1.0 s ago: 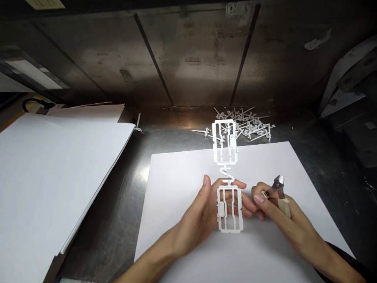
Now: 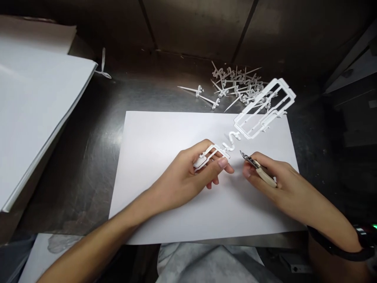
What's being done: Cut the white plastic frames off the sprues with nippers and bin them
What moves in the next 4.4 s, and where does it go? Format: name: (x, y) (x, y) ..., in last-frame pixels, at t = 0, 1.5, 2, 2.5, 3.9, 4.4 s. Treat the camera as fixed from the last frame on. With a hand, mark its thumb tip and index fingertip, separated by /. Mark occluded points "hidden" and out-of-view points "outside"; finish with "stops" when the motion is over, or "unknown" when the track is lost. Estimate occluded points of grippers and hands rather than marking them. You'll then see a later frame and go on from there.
nippers with cream handles: (257, 167) (250, 179) (252, 182) (248, 181) (259, 178) (280, 154)
white plastic frame: (211, 158) (216, 166) (217, 167) (216, 166) (199, 152) (169, 132)
white plastic frame: (265, 108) (265, 140) (266, 145) (266, 144) (236, 164) (242, 167)
white S-shaped sprue: (232, 140) (237, 158) (238, 160) (238, 159) (222, 178) (246, 140)
left hand: (232, 163)/(228, 166) (229, 171)/(228, 181) (231, 176)/(226, 185) (231, 175)/(228, 184) (228, 161)/(212, 154) (179, 130)/(170, 140)
right hand: (242, 171)/(252, 180) (234, 185)/(240, 195) (237, 194)/(231, 192) (233, 186)/(246, 202) (241, 176)/(235, 161) (254, 155)/(252, 162)

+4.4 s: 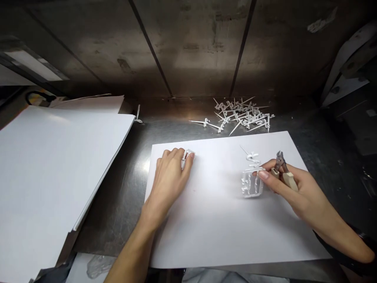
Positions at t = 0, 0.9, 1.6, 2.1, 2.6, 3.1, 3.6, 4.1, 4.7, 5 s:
nippers with cream handles: (283, 170) (288, 169) (276, 172) (261, 188) (260, 190) (260, 191) (261, 191) (260, 192) stops
white plastic frame: (187, 157) (184, 166) stops
white plastic frame: (252, 183) (211, 160) (212, 168) (218, 175) (220, 177) (219, 178) (220, 178) (223, 181) stops
white S-shaped sprue: (252, 159) (208, 130) (221, 134) (246, 160) (249, 165) (250, 165) (250, 166) (252, 169) stops
left hand: (195, 155)/(189, 164) (210, 158)/(217, 147) (209, 156)/(222, 162) (238, 182)/(239, 182) (240, 185)/(242, 189) (239, 183)/(239, 189) (239, 184)/(239, 190) (240, 191)/(239, 194) stops
right hand: (259, 172)/(261, 179) (263, 174)/(261, 186) (254, 178)/(259, 194) (247, 191)/(262, 203) (247, 198)/(249, 201) (246, 197)/(252, 203) (250, 197)/(259, 205) (246, 196)/(256, 210) (245, 198)/(260, 211) (246, 197)/(260, 212)

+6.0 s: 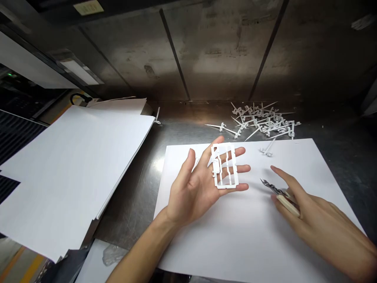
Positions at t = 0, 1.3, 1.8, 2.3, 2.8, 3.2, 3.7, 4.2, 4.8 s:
nippers with cream handles: (281, 197) (281, 196) (279, 194) (275, 192) (271, 191) (299, 178) (307, 177) (308, 178) (293, 201)
white plastic frame: (197, 168) (197, 168) (197, 168) (202, 169) (220, 170) (260, 182) (260, 173) (258, 177) (254, 183)
white plastic frame: (224, 166) (204, 178) (157, 168) (186, 171) (206, 172) (235, 193) (231, 192) (230, 196) (236, 189)
left hand: (193, 145)/(226, 138) (201, 149)/(222, 153) (196, 162)/(181, 155) (201, 178)/(197, 165) (232, 176)/(227, 173) (260, 173)/(265, 189) (255, 171)/(266, 173) (249, 180)/(264, 180) (238, 161)/(253, 163)
right hand: (277, 196)/(273, 174) (276, 199)/(277, 193) (276, 197)/(281, 196) (273, 195)/(278, 195) (273, 195)/(275, 193) (283, 184)/(276, 195) (279, 180)/(280, 188) (278, 185)/(281, 196) (270, 194)/(272, 196)

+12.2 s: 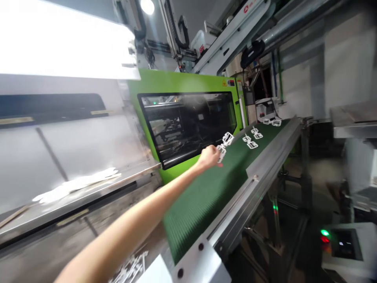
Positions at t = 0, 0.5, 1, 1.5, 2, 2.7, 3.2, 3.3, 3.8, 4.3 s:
pair of white frames on a sprue: (224, 146) outside outside outside outside outside outside outside outside outside
left hand: (226, 149)/(223, 153) outside outside outside outside outside outside outside outside outside

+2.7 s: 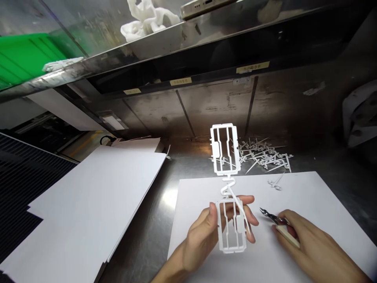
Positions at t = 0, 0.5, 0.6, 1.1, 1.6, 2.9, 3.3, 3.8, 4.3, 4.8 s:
nippers with cream handles: (280, 226) (281, 225) (281, 224) (285, 226) (286, 228) (297, 237) (298, 245) (300, 248) (302, 250) (299, 250)
pair of white frames on a sprue: (228, 187) (227, 182) (227, 178) (222, 178) (220, 177) (266, 206) (269, 214) (270, 217) (271, 220) (271, 222)
left hand: (215, 197)/(254, 201) (226, 202)/(244, 195) (236, 201)/(240, 199) (218, 183)/(239, 182) (201, 179)/(240, 182) (263, 221)/(269, 237) (270, 236)/(271, 242) (267, 234)/(270, 245) (267, 236)/(269, 249) (271, 240)/(274, 255)
right hand: (278, 229)/(282, 230) (278, 226)/(280, 227) (279, 226)/(282, 228) (280, 228)/(287, 228) (279, 229)/(287, 229) (284, 243)/(297, 256) (281, 247)/(287, 255) (281, 251)/(296, 267) (284, 253)/(300, 273) (282, 254)/(294, 272)

